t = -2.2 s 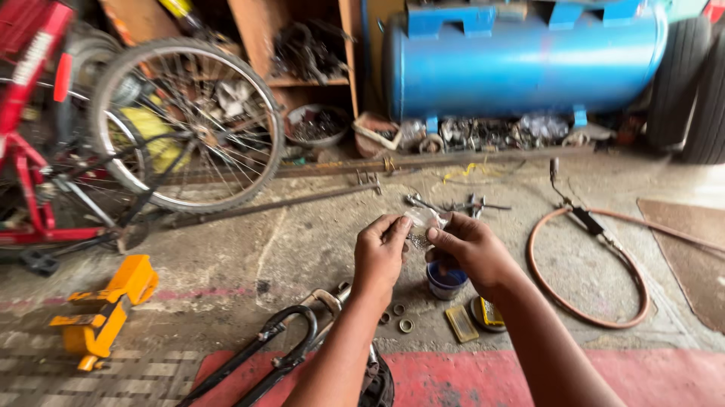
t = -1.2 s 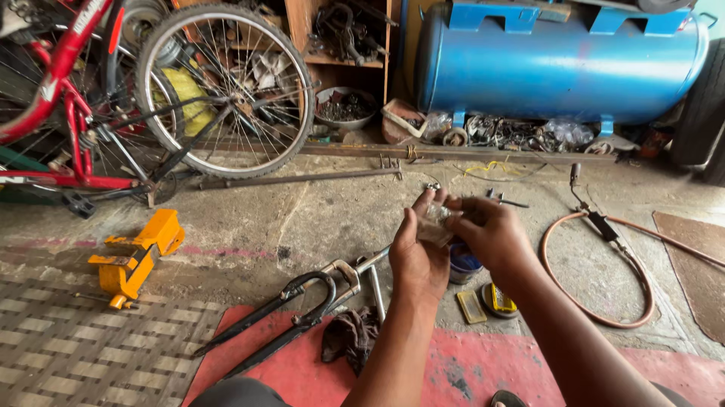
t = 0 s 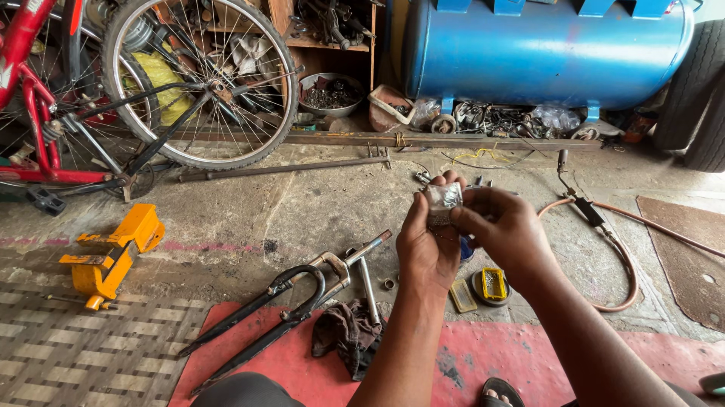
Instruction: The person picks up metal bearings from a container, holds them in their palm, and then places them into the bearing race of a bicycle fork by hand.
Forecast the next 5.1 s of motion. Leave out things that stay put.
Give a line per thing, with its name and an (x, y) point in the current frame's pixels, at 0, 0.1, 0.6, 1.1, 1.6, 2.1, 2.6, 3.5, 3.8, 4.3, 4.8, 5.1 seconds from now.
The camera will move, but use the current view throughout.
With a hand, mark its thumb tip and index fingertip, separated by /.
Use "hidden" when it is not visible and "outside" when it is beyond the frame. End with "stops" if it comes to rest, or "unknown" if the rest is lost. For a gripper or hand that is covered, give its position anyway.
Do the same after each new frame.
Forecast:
small clear plastic bag: (443, 202) (442, 203) (438, 200) (438, 197) (440, 195) (443, 193) (448, 194) (403, 185) (392, 183) stops
bunch of small steel ball bearings: (442, 217) (440, 219) (431, 229) (431, 229) (430, 226) (435, 225) (440, 225) (367, 243) (365, 244) (366, 246) (359, 255) (342, 257)
left hand: (416, 195)/(439, 186) (412, 195)/(436, 183) (409, 198)/(434, 182) (410, 194)/(438, 180) (408, 189)/(431, 181) (412, 189)/(438, 181) (420, 189)/(449, 176) (335, 214)/(369, 199) (332, 223)/(365, 206) (335, 226)/(368, 211) (325, 232)/(356, 212) (304, 235)/(338, 214)
right hand: (458, 215)/(461, 203) (457, 216)/(460, 210) (460, 207)/(462, 200) (459, 211)/(463, 201) (460, 208)/(467, 199) (455, 211)/(464, 214) (454, 217)/(464, 217) (466, 227)/(466, 230) (407, 280)/(408, 273) (391, 277)/(397, 270) (396, 267)/(401, 267) (402, 264)/(404, 264)

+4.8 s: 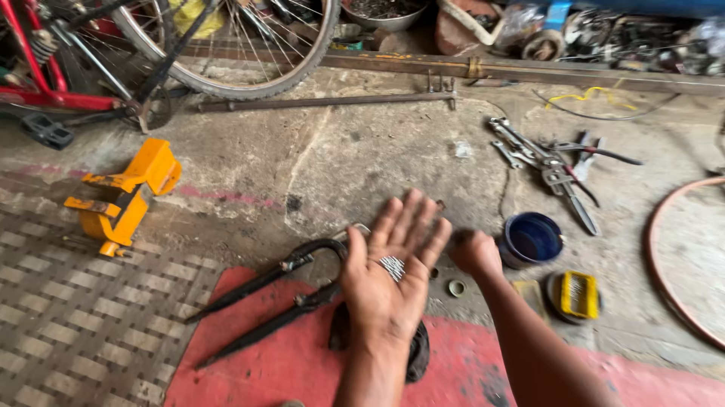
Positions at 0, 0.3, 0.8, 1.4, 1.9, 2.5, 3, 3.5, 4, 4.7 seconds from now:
bunch of small steel ball bearings: (392, 267) (365, 274) (354, 261) (359, 270) (420, 394) outside outside outside outside outside
metal bearing race ring: (456, 263) (456, 263) (427, 240) (457, 200) hidden hidden hidden hidden hidden hidden
left hand: (345, 224)/(394, 201) (311, 232)/(364, 206) (307, 230)/(352, 207) (306, 229)/(357, 205) (362, 280)/(441, 218) (170, 325)/(327, 279) (181, 350)/(336, 260) (249, 322)/(361, 284) (358, 360)/(487, 333) (239, 343)/(407, 263)
right hand: (450, 242)/(458, 241) (459, 240)/(462, 239) (426, 244)/(430, 243) (477, 204)/(466, 202) (596, 241)/(545, 232) outside/(552, 335) outside/(426, 354) outside/(442, 357) outside/(513, 339) outside/(453, 394)

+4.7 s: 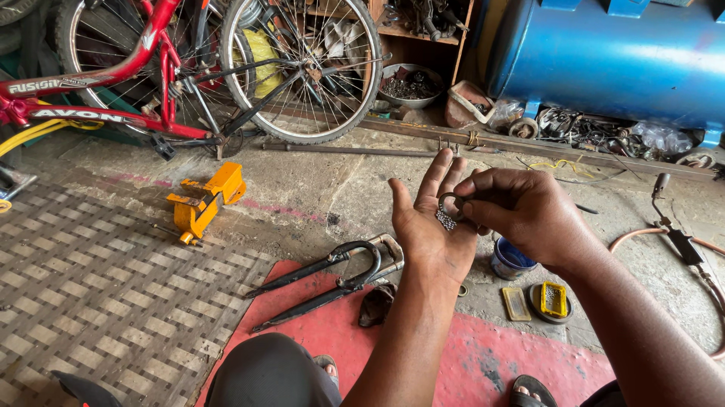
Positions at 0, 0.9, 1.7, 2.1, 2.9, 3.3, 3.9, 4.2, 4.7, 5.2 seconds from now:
bunch of small steel ball bearings: (445, 220) (460, 227) (456, 226) (453, 225) (443, 221) (453, 225) (444, 221) (459, 229) (444, 219) (457, 227)
metal bearing race ring: (451, 207) (472, 172) (466, 175) (464, 183) (455, 190) (463, 184) (450, 207) (468, 177) (452, 204) (470, 177)
left hand: (387, 180)/(447, 153) (456, 180)/(471, 152) (438, 176)/(459, 160) (410, 174)/(457, 154) (404, 170)/(442, 151) (427, 168)/(457, 158) (382, 185)/(440, 153) (439, 174)/(457, 154) (379, 180)/(440, 150) (440, 179)/(460, 159)
right hand: (468, 211)/(459, 197) (492, 177)/(492, 164) (484, 182)/(484, 167) (480, 189)/(477, 171) (476, 201)/(471, 186) (483, 185)/(479, 166) (466, 211)/(461, 198) (491, 179)/(487, 168) (468, 213)/(459, 190) (489, 180)/(480, 162)

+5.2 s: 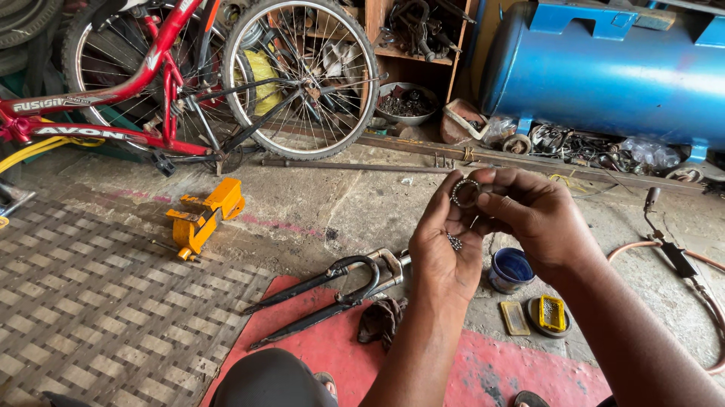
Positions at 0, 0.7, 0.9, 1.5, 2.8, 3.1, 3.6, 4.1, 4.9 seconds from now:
bunch of small steel ball bearings: (454, 242) (456, 241) (454, 241) (455, 241) (445, 238) (457, 242) (446, 237) (437, 233) (444, 237)
metal bearing race ring: (466, 193) (465, 192) (464, 194) (461, 196) (457, 198) (464, 192) (459, 208) (443, 222) (455, 206)
left hand: (437, 195)/(455, 175) (445, 196)/(459, 173) (441, 190)/(457, 175) (435, 189)/(454, 173) (416, 185)/(442, 168) (444, 194)/(454, 171) (396, 194)/(449, 174) (370, 201)/(430, 164) (393, 192)/(448, 171)
right hand: (484, 197)/(475, 179) (482, 196)/(476, 180) (480, 199)/(475, 180) (476, 202)/(470, 184) (476, 207)/(472, 198) (485, 197)/(486, 189) (474, 211)/(469, 195) (459, 228)/(456, 218) (473, 210)/(468, 194)

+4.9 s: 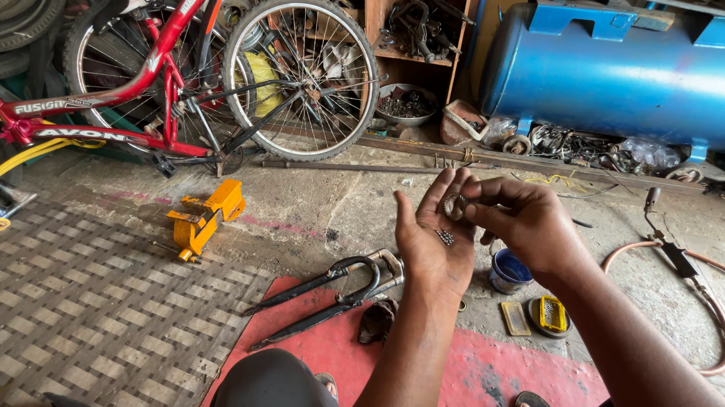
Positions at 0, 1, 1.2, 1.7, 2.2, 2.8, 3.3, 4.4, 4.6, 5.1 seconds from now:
bunch of small steel ball bearings: (444, 237) (457, 244) (459, 242) (458, 245) (444, 239) (428, 233) (455, 245) (442, 240) (440, 240) (421, 250)
metal bearing race ring: (455, 207) (469, 191) (467, 192) (464, 194) (458, 205) (442, 223) (466, 192) (463, 198) (479, 186) (478, 312)
left hand: (394, 193)/(448, 172) (441, 192)/(462, 171) (448, 193)/(459, 170) (445, 196)/(456, 171) (388, 194)/(438, 167) (354, 209)/(411, 162) (440, 195)/(450, 172) (441, 202)/(447, 178) (411, 195)/(441, 179) (387, 218)/(419, 202)
right hand: (473, 211)/(468, 196) (494, 195)/(488, 185) (493, 193)/(489, 184) (491, 192)/(483, 188) (482, 207)/(474, 194) (459, 230)/(451, 211) (491, 198)/(486, 187) (462, 218)/(465, 178) (479, 207)/(487, 171) (472, 307)/(481, 293)

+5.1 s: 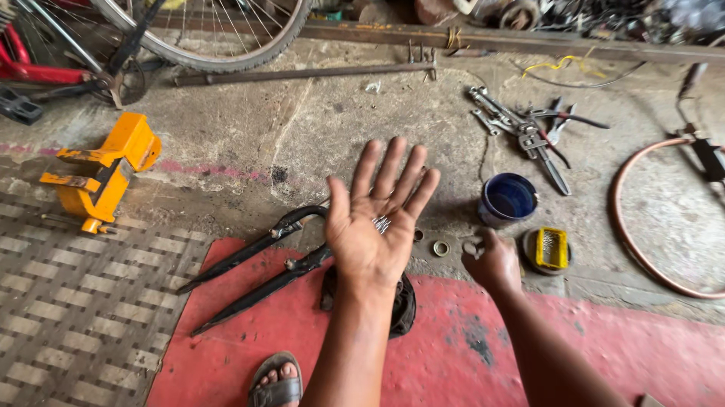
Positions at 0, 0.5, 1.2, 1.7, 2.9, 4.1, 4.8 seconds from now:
bunch of small steel ball bearings: (382, 224) (356, 222) (307, 227) hidden (320, 223) (232, 232) (201, 287)
black bicycle fork: (289, 249) (289, 249) (289, 249) (289, 249) (289, 249) (316, 198) (373, 244)
left hand: (324, 174)/(374, 142) (299, 187)/(338, 152) (230, 215)/(279, 160) (269, 193)/(298, 163) (276, 199)/(304, 171) (164, 212)/(192, 173) (54, 237)/(128, 171)
right hand: (465, 248)/(476, 230) (446, 240)/(459, 228) (323, 238)/(315, 214) (324, 225)/(323, 215) (340, 210)/(341, 205) (313, 198)/(318, 186) (367, 242)/(365, 229)

